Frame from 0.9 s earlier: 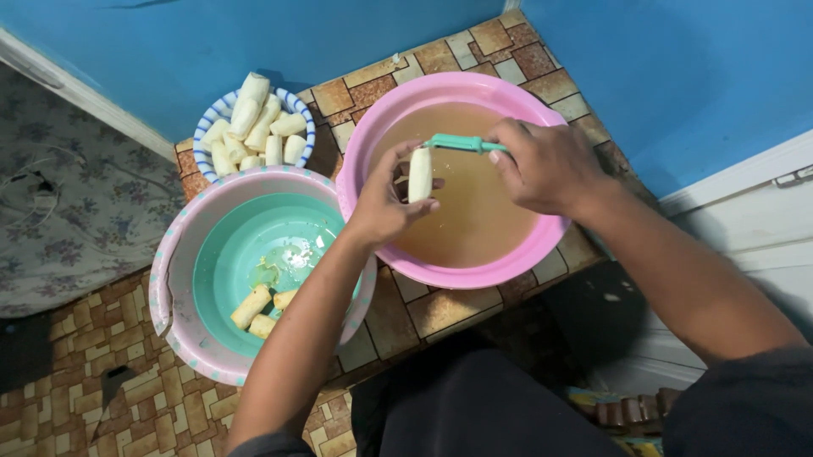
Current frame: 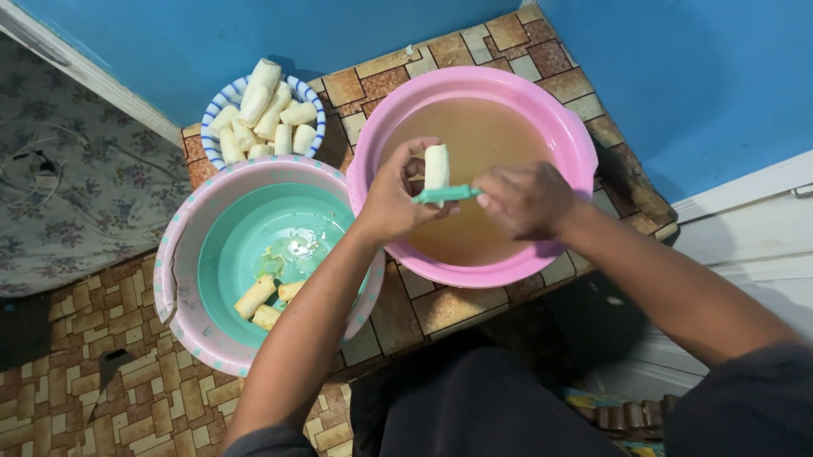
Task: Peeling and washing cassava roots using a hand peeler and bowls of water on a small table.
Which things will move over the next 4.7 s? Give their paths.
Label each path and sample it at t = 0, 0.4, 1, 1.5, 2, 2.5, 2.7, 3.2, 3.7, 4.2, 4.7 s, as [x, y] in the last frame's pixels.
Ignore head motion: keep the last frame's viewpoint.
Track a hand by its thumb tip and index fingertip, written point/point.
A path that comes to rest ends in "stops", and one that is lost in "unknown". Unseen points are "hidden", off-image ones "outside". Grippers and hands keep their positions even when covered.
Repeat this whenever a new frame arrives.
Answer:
teal hand peeler: [470, 192] [503, 137] [511, 137] [481, 169] [476, 179] [478, 171] [481, 161] [480, 148] [491, 139] [473, 168] [477, 155]
short white cassava piece: [437, 173] [429, 175] [438, 182] [433, 179] [428, 189] [441, 193] [444, 186] [448, 193] [457, 193] [446, 174] [441, 170]
left hand: [452, 209]/[432, 136] [437, 203]/[435, 144] [448, 194]/[437, 168] [440, 189]/[415, 150] [435, 195]/[414, 155] [440, 212]/[441, 157] [450, 214]/[437, 151] [441, 224]/[456, 160] [449, 221]/[455, 170] [445, 200]/[447, 174] [444, 199]/[438, 181]
right hand: [484, 200]/[486, 195] [512, 152]/[518, 142] [527, 146]/[529, 133] [492, 176]/[490, 166] [490, 193]/[487, 174] [494, 185]/[492, 168] [498, 176]/[497, 158] [497, 162]/[499, 159] [505, 158]/[506, 150] [491, 177]/[494, 181] [497, 167]/[501, 171]

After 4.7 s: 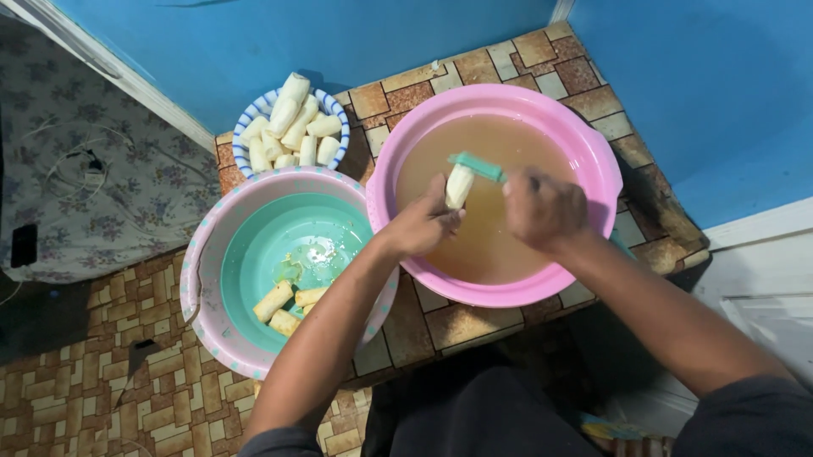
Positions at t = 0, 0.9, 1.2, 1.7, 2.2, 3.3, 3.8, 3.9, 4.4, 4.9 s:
teal hand peeler: [494, 173] [533, 184] [556, 194] [553, 162] [540, 159] [475, 169] [497, 145] [494, 152] [469, 188] [548, 133]
short white cassava piece: [459, 185] [458, 222] [461, 205] [453, 194] [429, 182] [438, 174] [440, 174] [439, 173] [438, 172] [312, 242]
left hand: [460, 215]/[455, 196] [464, 237]/[449, 220] [469, 221]/[459, 207] [462, 210]/[468, 186] [421, 170]/[424, 154] [444, 182]/[442, 159] [448, 185]/[446, 161] [447, 187]/[437, 156] [444, 190]/[431, 154] [305, 257]/[316, 233]
right hand: [514, 186]/[519, 189] [537, 187]/[540, 187] [567, 197]/[567, 203] [572, 173]/[566, 161] [563, 170]/[557, 159] [486, 194]/[494, 187] [498, 174]/[508, 168] [503, 180]/[509, 171] [485, 210]/[489, 202] [564, 146]/[559, 128]

